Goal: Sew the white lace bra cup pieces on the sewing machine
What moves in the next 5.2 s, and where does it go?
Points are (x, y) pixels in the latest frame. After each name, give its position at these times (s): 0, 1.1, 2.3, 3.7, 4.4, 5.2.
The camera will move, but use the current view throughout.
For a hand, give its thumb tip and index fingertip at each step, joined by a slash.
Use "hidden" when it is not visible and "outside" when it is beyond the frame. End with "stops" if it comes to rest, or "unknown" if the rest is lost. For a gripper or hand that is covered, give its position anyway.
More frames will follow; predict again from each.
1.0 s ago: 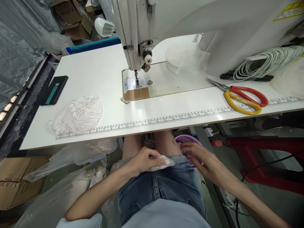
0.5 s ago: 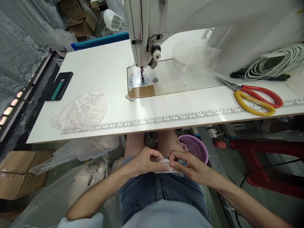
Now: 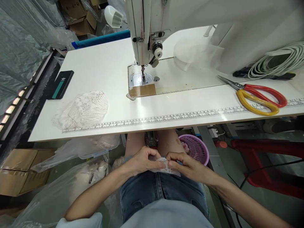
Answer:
white lace bra cup piece: (164, 165) (162, 168) (142, 155) (136, 97) (140, 93) (139, 90)
left hand: (168, 166)/(161, 166) (159, 175)/(156, 172) (143, 140)/(136, 143) (143, 86)/(138, 82) (138, 81)/(142, 86) (136, 77)/(143, 78)
right hand: (168, 162)/(172, 170) (165, 166)/(171, 170) (146, 138)/(157, 144) (153, 83)/(144, 87) (158, 82)/(143, 84) (159, 80)/(144, 82)

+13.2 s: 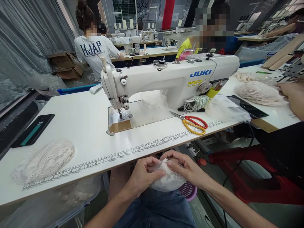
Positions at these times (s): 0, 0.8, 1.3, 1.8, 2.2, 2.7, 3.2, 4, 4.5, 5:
white lace bra cup piece: (166, 177) (169, 186) (168, 186) (164, 186) (156, 184) (155, 185) (148, 197) (145, 201) (146, 202) (148, 203)
right hand: (167, 163)/(162, 161) (168, 188)/(166, 182) (174, 203)/(166, 189) (168, 186)/(163, 182) (162, 176)/(163, 180) (156, 179)/(159, 184) (152, 192)/(155, 195) (153, 193)/(156, 197) (152, 193)/(156, 198) (151, 200)/(152, 203)

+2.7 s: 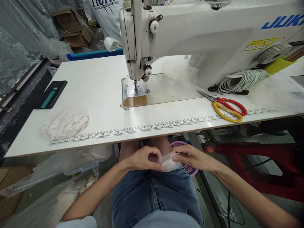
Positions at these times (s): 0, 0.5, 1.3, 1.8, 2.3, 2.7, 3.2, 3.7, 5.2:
white lace bra cup piece: (169, 163) (160, 171) (156, 174) (157, 174) (159, 175) (156, 180) (156, 179) (151, 182) (153, 184)
left hand: (166, 173)/(160, 165) (160, 165)/(159, 168) (148, 177)/(152, 178) (152, 177)/(156, 179) (156, 180)/(158, 179) (151, 188)/(155, 181) (155, 187)/(153, 184) (147, 188)/(146, 186) (146, 189)/(150, 188)
right hand: (172, 159)/(173, 163) (166, 168)/(167, 171) (166, 169)/(167, 172) (165, 169)/(167, 173) (163, 174)/(163, 176) (160, 183)/(162, 182) (158, 182)/(159, 179) (156, 182)/(157, 184) (162, 181)/(160, 182)

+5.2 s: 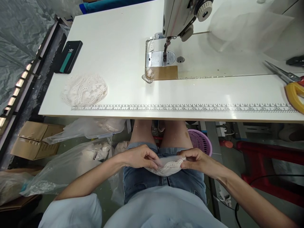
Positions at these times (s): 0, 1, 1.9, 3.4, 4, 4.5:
white lace bra cup piece: (168, 165) (165, 165) (252, 148) (187, 147) (183, 153) (189, 163)
white lace bra cup piece: hidden hidden (105, 70) (110, 64) stops
left hand: (161, 168)/(163, 168) (161, 166)/(159, 164) (114, 30)/(104, 31) (198, 142)/(180, 146) (187, 148)/(184, 152) (195, 155)/(187, 158)
right hand: (180, 166)/(175, 165) (175, 167)/(169, 155) (260, 103)/(237, 103) (211, 151)/(210, 160) (194, 155)/(194, 162) (211, 156)/(208, 162)

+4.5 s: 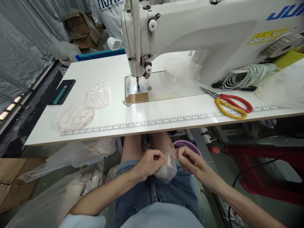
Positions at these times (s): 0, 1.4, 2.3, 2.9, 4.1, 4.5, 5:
white lace bra cup piece: (167, 169) (167, 168) (161, 161) (159, 157) (156, 159) (157, 164) (156, 161)
left hand: (170, 160)/(165, 165) (166, 164)/(165, 169) (164, 154)/(160, 160) (160, 150)/(156, 158) (157, 163)/(153, 163) (153, 162)/(155, 170) (157, 166)/(158, 171)
right hand: (179, 158)/(180, 164) (167, 168)/(178, 176) (168, 160)/(166, 162) (176, 159)/(176, 165) (164, 157)/(165, 162) (170, 172)/(167, 171) (162, 164)/(162, 168)

